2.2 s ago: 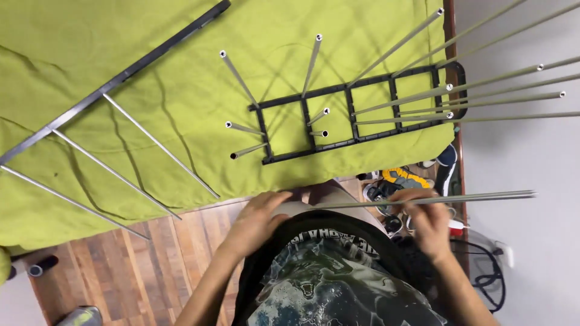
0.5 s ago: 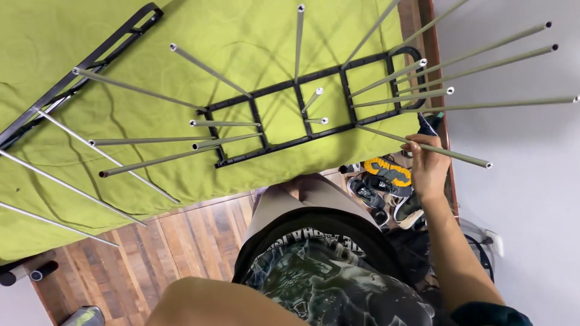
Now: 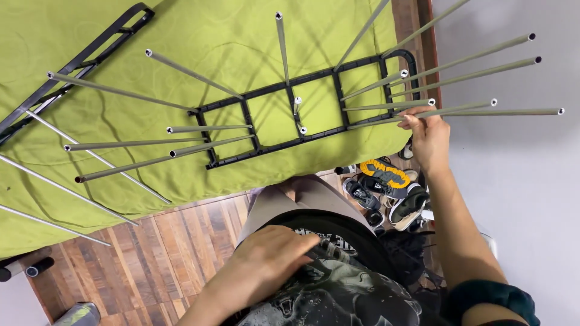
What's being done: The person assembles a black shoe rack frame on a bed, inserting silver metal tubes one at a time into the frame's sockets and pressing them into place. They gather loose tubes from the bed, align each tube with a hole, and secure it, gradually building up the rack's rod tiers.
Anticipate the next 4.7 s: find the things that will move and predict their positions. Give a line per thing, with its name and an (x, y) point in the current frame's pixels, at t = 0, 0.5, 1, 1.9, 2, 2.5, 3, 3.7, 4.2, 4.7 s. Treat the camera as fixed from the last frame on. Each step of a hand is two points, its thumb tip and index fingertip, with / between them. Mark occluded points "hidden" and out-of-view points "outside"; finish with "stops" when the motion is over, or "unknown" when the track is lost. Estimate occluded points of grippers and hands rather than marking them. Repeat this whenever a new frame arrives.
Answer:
black ladder-shaped rack side frame: (54, 89) (54, 89) (60, 112) outside outside (91, 167) (304, 141) (337, 87) (334, 91) (333, 97)
silver metal tube: (421, 115) (394, 136) (394, 134) hidden hidden hidden hidden hidden hidden hidden
left hand: (306, 263)/(318, 242) (196, 215)/(198, 212) (83, 144)/(51, 130) outside outside outside (354, 322)/(362, 317) (203, 216)/(178, 202) (213, 172)/(211, 169) (213, 173)/(211, 171)
right hand: (409, 114)/(409, 114) (391, 131)/(397, 138) (397, 130)/(402, 129) (350, 199)/(355, 185) (345, 192)/(348, 178) (371, 214)/(360, 191) (548, 296)/(482, 257) (503, 145)/(496, 156) (472, 133)/(466, 136) (468, 130)/(458, 136)

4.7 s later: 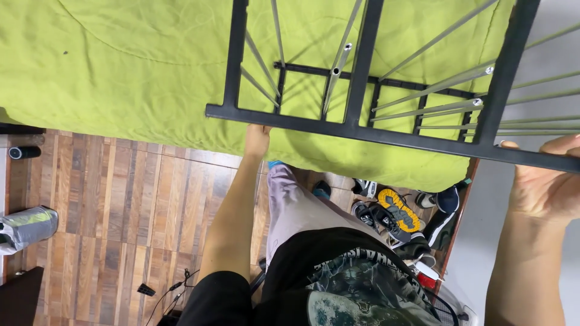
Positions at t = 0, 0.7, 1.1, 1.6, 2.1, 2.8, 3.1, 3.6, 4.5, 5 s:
black ladder-shaped rack side frame: (444, 95) (454, 95) (473, 93) (485, 89) (484, 90) (483, 87) (476, 86) (469, 86) (469, 77) (536, 67)
left hand: (270, 124)/(269, 122) (292, 139)/(290, 132) (321, 133)/(332, 127) (319, 128)/(326, 126) (321, 130)/(325, 127) (323, 132)/(324, 125) (369, 146)/(378, 128) (386, 141)/(387, 138) (373, 141)/(382, 127) (499, 156)/(537, 136)
right hand: outside outside outside outside outside (576, 160)/outside (571, 162)/outside (562, 165)/outside (556, 164)/(575, 156) (476, 177)/(456, 159)

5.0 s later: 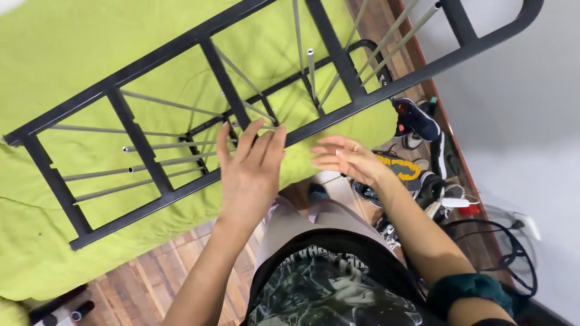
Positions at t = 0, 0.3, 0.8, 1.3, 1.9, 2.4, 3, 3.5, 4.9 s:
black ladder-shaped rack side frame: (228, 89) (227, 89) (212, 76) (197, 68) (211, 73) (231, 82) (294, 60) (340, 59) (339, 81)
left hand: (279, 152)/(280, 127) (279, 156)/(282, 131) (256, 148)/(267, 119) (235, 133)/(242, 104) (249, 146)/(264, 114) (286, 162)/(288, 123) (363, 126)/(371, 82) (340, 138)/(346, 107) (344, 156)/(344, 129)
right hand: (337, 147)/(321, 139) (332, 144)/(332, 139) (312, 133)/(316, 130) (318, 131)/(317, 121) (324, 124)/(321, 121) (397, 77)/(388, 66) (363, 122)/(356, 113) (358, 126)/(365, 111) (345, 144)/(350, 134)

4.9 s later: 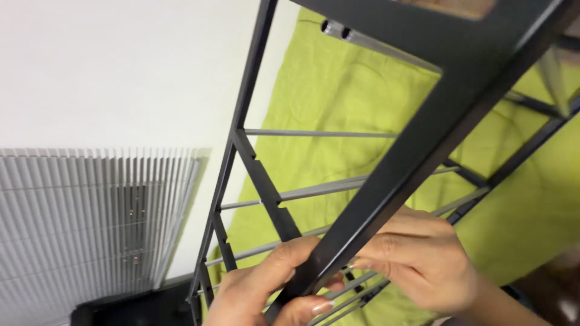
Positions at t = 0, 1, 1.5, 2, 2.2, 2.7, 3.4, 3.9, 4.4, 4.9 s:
black ladder-shaped rack side frame: (272, 190) (249, 215) (253, 219) (266, 218) (261, 214) (261, 211) (260, 204) (266, 213) stops
left hand: (330, 302)/(330, 243) (360, 263)/(334, 209) (362, 273)/(334, 223) (304, 178)/(311, 167) (316, 172)/(318, 164) (327, 180)/(321, 159) (296, 175)/(309, 168) (301, 186)/(308, 178) (304, 186)/(311, 178) (306, 185)/(313, 178)
right hand: (361, 262)/(350, 246) (329, 193)/(313, 178) (323, 192)/(313, 184) (341, 195)/(328, 186) (344, 195)/(333, 185) (328, 165)/(314, 159) (337, 176)/(327, 169) (332, 176)/(325, 170) stops

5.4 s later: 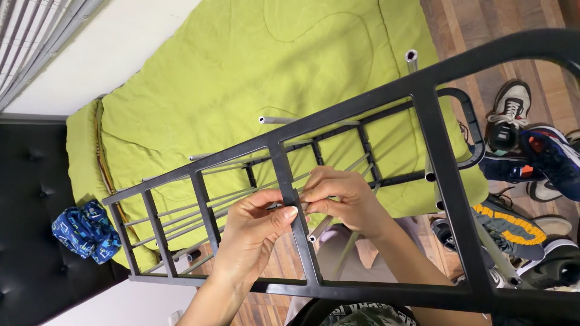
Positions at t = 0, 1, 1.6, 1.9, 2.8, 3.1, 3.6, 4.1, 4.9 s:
black ladder-shaped rack side frame: (246, 216) (245, 212) (242, 208) (241, 208) (244, 215) (243, 218) (244, 216) (239, 215) (206, 224)
left hand: (289, 210)/(293, 197) (294, 228)/(297, 200) (297, 225)/(301, 195) (302, 222)/(300, 194) (297, 229)/(301, 197) (295, 229)/(299, 201) (288, 215)/(294, 199) (284, 208)/(287, 194) (291, 205)/(293, 186)
right hand: (308, 211)/(305, 201) (315, 234)/(311, 221) (314, 223)/(310, 212) (309, 226)/(308, 212) (307, 202)/(303, 191) (308, 207)/(302, 196) (308, 206)/(302, 197) (317, 219)/(319, 199) (495, 220)/(513, 177)

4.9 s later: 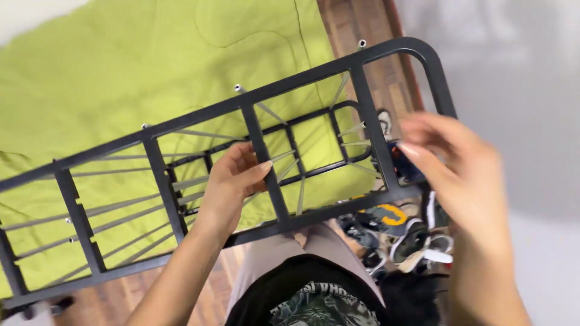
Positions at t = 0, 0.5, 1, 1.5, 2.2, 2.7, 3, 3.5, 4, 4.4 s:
black ladder-shaped rack side frame: (177, 188) (187, 179) (191, 189) (170, 184) (173, 193) (171, 195) (172, 196) (174, 199) (168, 197) (161, 212)
left hand: (266, 164)/(264, 151) (304, 115)/(312, 108) (374, 149)/(391, 137) (370, 153)/(382, 146) (371, 160)/(384, 151) (372, 162)/(384, 152) (373, 163)/(386, 154) (368, 158)/(381, 147) (269, 136)/(273, 124) (199, 266)/(214, 233)
right hand: (406, 150)/(413, 125) (382, 128)/(376, 115) (387, 141)/(385, 131) (384, 153)/(377, 133) (381, 156)/(380, 139) (378, 158)/(379, 141) (378, 157)/(380, 139) (375, 155)/(377, 144) (422, 149)/(438, 129) (353, 208)/(351, 195)

